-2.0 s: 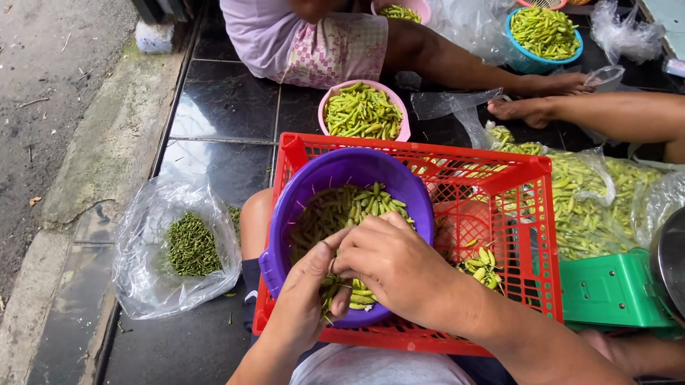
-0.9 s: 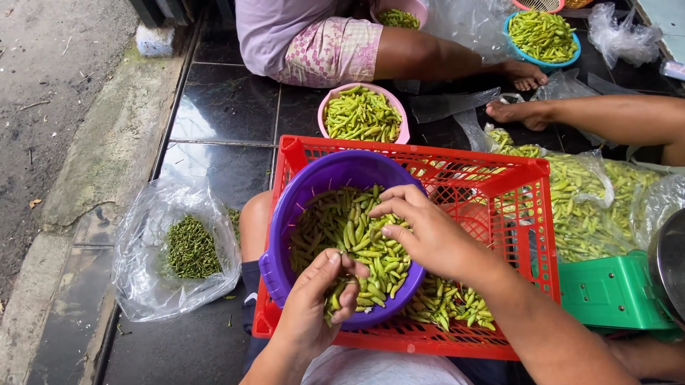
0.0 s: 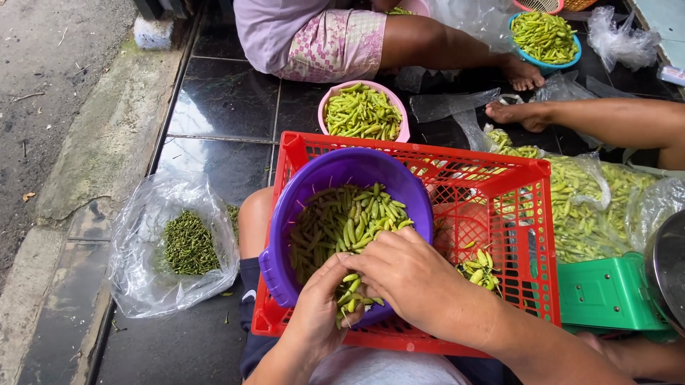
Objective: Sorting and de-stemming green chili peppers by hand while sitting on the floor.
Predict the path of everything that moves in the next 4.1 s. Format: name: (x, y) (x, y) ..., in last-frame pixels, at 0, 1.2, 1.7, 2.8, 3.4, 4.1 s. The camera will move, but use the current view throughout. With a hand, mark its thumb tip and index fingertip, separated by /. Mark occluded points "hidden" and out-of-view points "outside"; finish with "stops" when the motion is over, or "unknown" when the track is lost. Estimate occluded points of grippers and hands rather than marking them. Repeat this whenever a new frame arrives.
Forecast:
handful of green chili peppers: (349, 294) (333, 286) (316, 278) (325, 271) (346, 277) (338, 264)
left hand: (351, 260)/(356, 270) (357, 274)/(354, 285) (332, 269)/(332, 272) (315, 233)/(330, 228) (344, 241)/(361, 233) (361, 252)/(365, 250)
right hand: (359, 287)/(342, 263) (367, 260)/(364, 254) (352, 269)/(351, 263) (352, 273)/(346, 261) (365, 261)/(361, 249) (375, 254)/(365, 238)

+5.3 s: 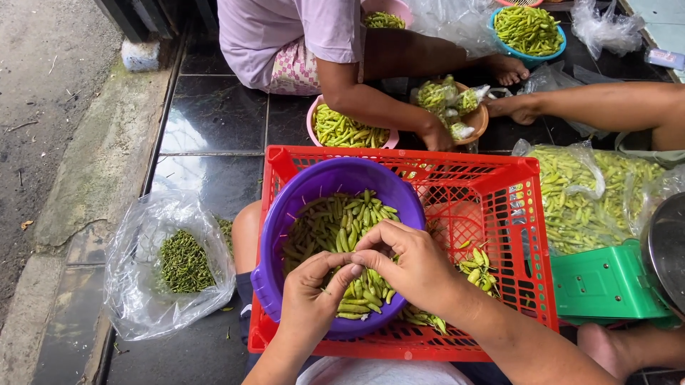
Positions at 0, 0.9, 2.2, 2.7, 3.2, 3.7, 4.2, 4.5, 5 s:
handful of green chili peppers: (330, 278) hidden (326, 279) (332, 290) (335, 293) (346, 300) hidden hidden hidden
left hand: (358, 269)/(360, 262) (352, 273)/(363, 268) (316, 249)/(326, 248) (327, 250)/(332, 254) (331, 253)/(339, 255) (351, 263)/(355, 260) (353, 268)/(353, 274) (321, 270)/(321, 277) (154, 254)/(127, 238)
right hand: (356, 254)/(361, 253) (347, 258)/(358, 255) (370, 251)/(360, 233) (337, 279)/(342, 265) (354, 269)/(349, 257) (349, 261)/(348, 258) (351, 254)/(352, 252) (359, 258)/(359, 251) (357, 261)/(357, 234)

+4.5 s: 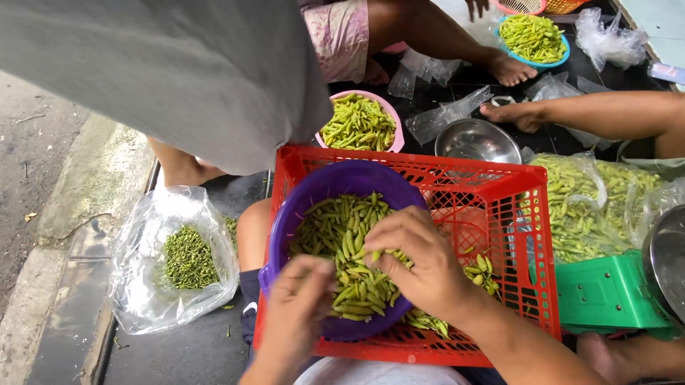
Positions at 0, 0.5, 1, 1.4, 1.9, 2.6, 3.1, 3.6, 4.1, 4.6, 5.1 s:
handful of green chili peppers: hidden hidden (331, 274) (346, 284) (339, 292) (331, 293) (339, 296) (333, 296) (327, 297) (331, 297) (335, 289)
left hand: (329, 268)/(329, 275) (163, 248)/(136, 232) (326, 235)/(348, 222) (323, 233)/(367, 232) (342, 249)/(349, 252) (328, 251)/(339, 252) (337, 254)/(345, 254) (346, 263)/(351, 263) (335, 258)/(336, 258) (330, 252)/(332, 249) (318, 257)/(328, 257)
right hand: (369, 257)/(369, 250) (364, 261)/(364, 234) (375, 244)/(371, 242) (352, 271)/(346, 264) (372, 256)/(368, 247) (377, 238)/(368, 211) (350, 269)/(346, 265) (357, 262)/(348, 256) (390, 239)/(379, 231) (341, 289)/(343, 283) (340, 302)/(341, 292)

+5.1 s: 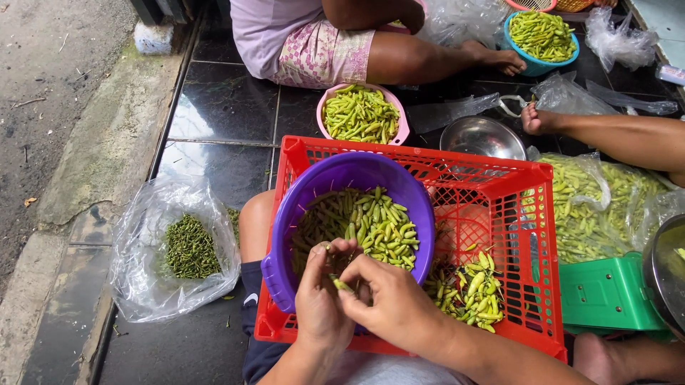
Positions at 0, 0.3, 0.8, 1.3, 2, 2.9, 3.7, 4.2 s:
handful of green chili peppers with stems: hidden hidden hidden hidden hidden (463, 286) (459, 296) (486, 262)
left hand: (322, 251)/(333, 251) (337, 270)/(352, 252) (366, 273)/(366, 284) (371, 272)/(368, 282) (311, 258)/(317, 263) (212, 244)/(194, 221) (199, 232)/(195, 213) (468, 209)/(489, 233)
right hand: (344, 296)/(345, 286) (378, 274)/(375, 262) (383, 289)/(377, 278) (392, 289)/(386, 287) (371, 256)/(361, 233) (496, 293)/(456, 280) (482, 309)/(465, 299) (494, 268)/(467, 245)

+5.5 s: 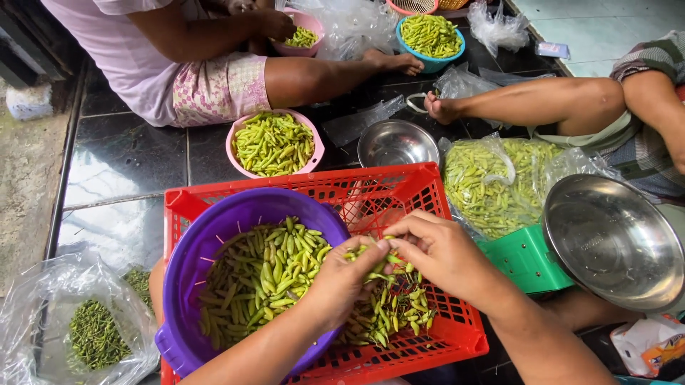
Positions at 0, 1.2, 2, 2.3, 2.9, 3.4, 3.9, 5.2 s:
handful of green chili peppers with stems: (377, 262) (255, 263) (263, 265) (264, 269) (260, 286) outside (93, 353) (240, 307)
left hand: (386, 244)/(383, 252) (280, 259)/(286, 259) (292, 259)/(296, 259) (294, 262)/(297, 259) (297, 282)/(301, 278) (36, 334)/(32, 307) (124, 325)/(150, 306) (251, 285)/(258, 294)
right hand: (393, 243)/(387, 239) (307, 252)/(295, 251) (303, 245)/(301, 234) (299, 247)/(296, 236) (302, 256)/(293, 257) (290, 282)/(284, 275) (267, 299)/(263, 288) (271, 305)/(266, 284)

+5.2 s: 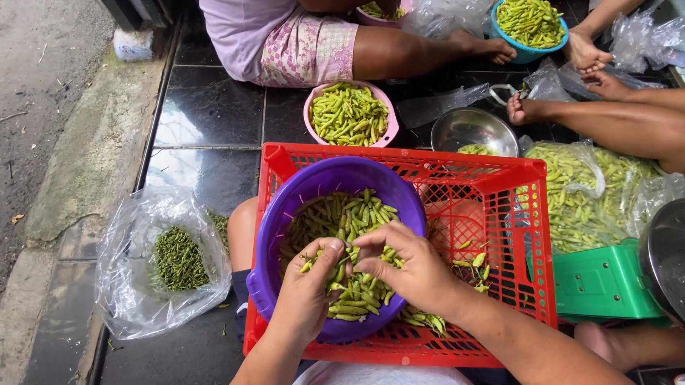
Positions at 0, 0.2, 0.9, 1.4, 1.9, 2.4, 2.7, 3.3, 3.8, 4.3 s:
handful of green chili peppers with stems: (324, 262) (325, 266) (335, 266) (333, 267) (335, 270) (263, 282) (141, 275) (306, 283) (316, 297) (134, 269)
left hand: (338, 244)/(342, 253) (343, 246)/(348, 258) (361, 257)/(370, 249) (363, 256)/(366, 261) (364, 263)/(362, 265) (294, 277)/(299, 270) (175, 258)/(164, 252) (340, 277)/(336, 264) (345, 287)/(344, 282) (164, 258)/(152, 251)
right hand: (360, 266)/(356, 245) (353, 266)/(350, 260) (370, 244)/(355, 227) (366, 250)/(372, 258) (365, 258)/(379, 257) (375, 228)/(370, 203) (347, 287)/(339, 286) (350, 266)/(353, 258) (359, 268)/(357, 268) (395, 271)/(345, 240)

